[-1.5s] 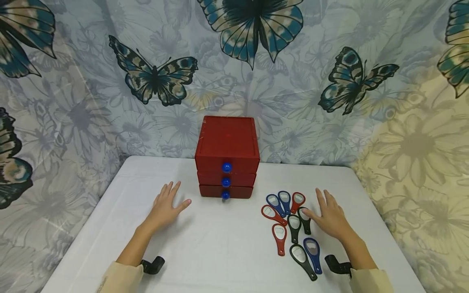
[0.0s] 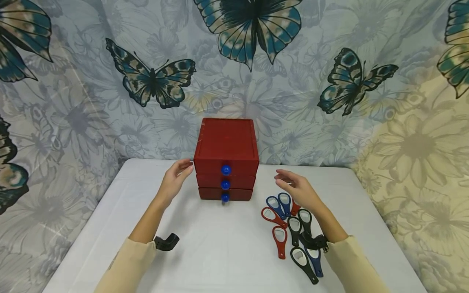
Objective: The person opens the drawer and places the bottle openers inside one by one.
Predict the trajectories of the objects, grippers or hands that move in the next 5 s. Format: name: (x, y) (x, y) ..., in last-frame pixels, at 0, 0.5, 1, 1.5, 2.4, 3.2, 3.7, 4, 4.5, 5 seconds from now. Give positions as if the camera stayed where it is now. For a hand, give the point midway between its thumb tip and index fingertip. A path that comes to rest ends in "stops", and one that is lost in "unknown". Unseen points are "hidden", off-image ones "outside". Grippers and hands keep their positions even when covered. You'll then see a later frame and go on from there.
red drawer with blue knob: (226, 168) (226, 168) (226, 168) (226, 168) (227, 168) (226, 180) (225, 187) stops
left hand: (197, 163) (200, 153) stops
right hand: (283, 177) (266, 178) (245, 176) (233, 174) (230, 176) (229, 202) (227, 217) (227, 218) (234, 220) (258, 225)

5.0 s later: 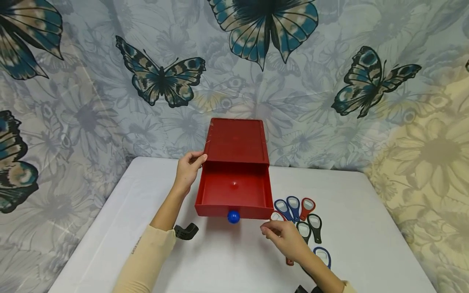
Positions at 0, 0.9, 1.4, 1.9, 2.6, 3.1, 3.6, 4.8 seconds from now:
black bottle opener: (315, 226) (315, 226) (315, 226) (319, 225) (320, 222) (313, 203) (300, 185) (230, 177)
right hand: (267, 230) (323, 226) (325, 231) (330, 233) (329, 228) (323, 209) (311, 190) (243, 184)

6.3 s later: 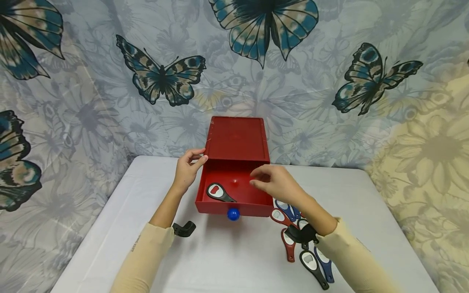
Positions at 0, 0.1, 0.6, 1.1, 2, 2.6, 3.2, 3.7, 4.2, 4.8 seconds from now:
right hand: (257, 182) (265, 179) (294, 178) (310, 190) (314, 212) (320, 216) (324, 216) (325, 217) (324, 216) (322, 215)

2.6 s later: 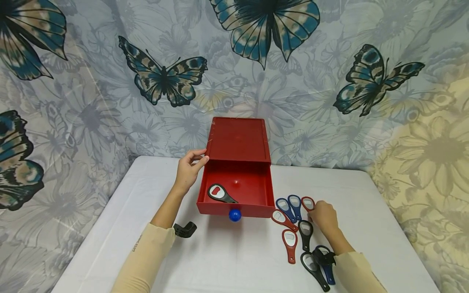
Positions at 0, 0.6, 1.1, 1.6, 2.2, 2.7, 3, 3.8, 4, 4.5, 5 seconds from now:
red bottle opener: (310, 207) (311, 208) (312, 208) (312, 208) (312, 208) (313, 203) (313, 195) (308, 175) (306, 170) (309, 151) (289, 151)
right hand: (321, 217) (325, 218) (326, 218) (325, 217) (323, 216) (323, 211) (322, 203) (319, 183) (318, 177) (320, 159) (302, 159)

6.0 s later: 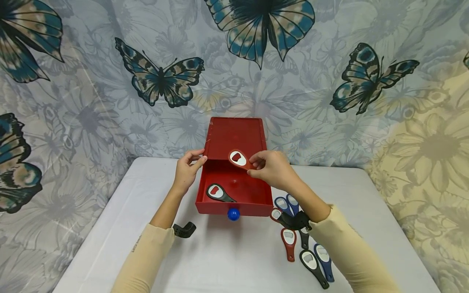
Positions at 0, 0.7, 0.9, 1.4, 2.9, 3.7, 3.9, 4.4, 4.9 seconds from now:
red bottle opener: (241, 161) (231, 178) (233, 182) (234, 187) stops
right hand: (256, 170) (244, 184) (245, 188) (247, 180) (299, 186) (305, 208) (305, 209) stops

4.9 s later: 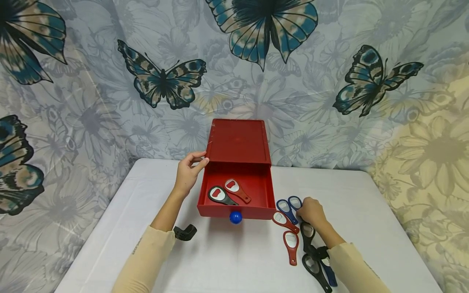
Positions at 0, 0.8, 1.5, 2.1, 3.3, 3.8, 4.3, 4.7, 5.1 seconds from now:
blue bottle opener: (297, 206) (296, 204) (298, 196) (301, 182) (296, 162) (291, 158) (281, 157) (263, 162) (249, 170)
right hand: (309, 214) (306, 210) (308, 201) (311, 187) (307, 167) (302, 164) (292, 163) (276, 168) (261, 178)

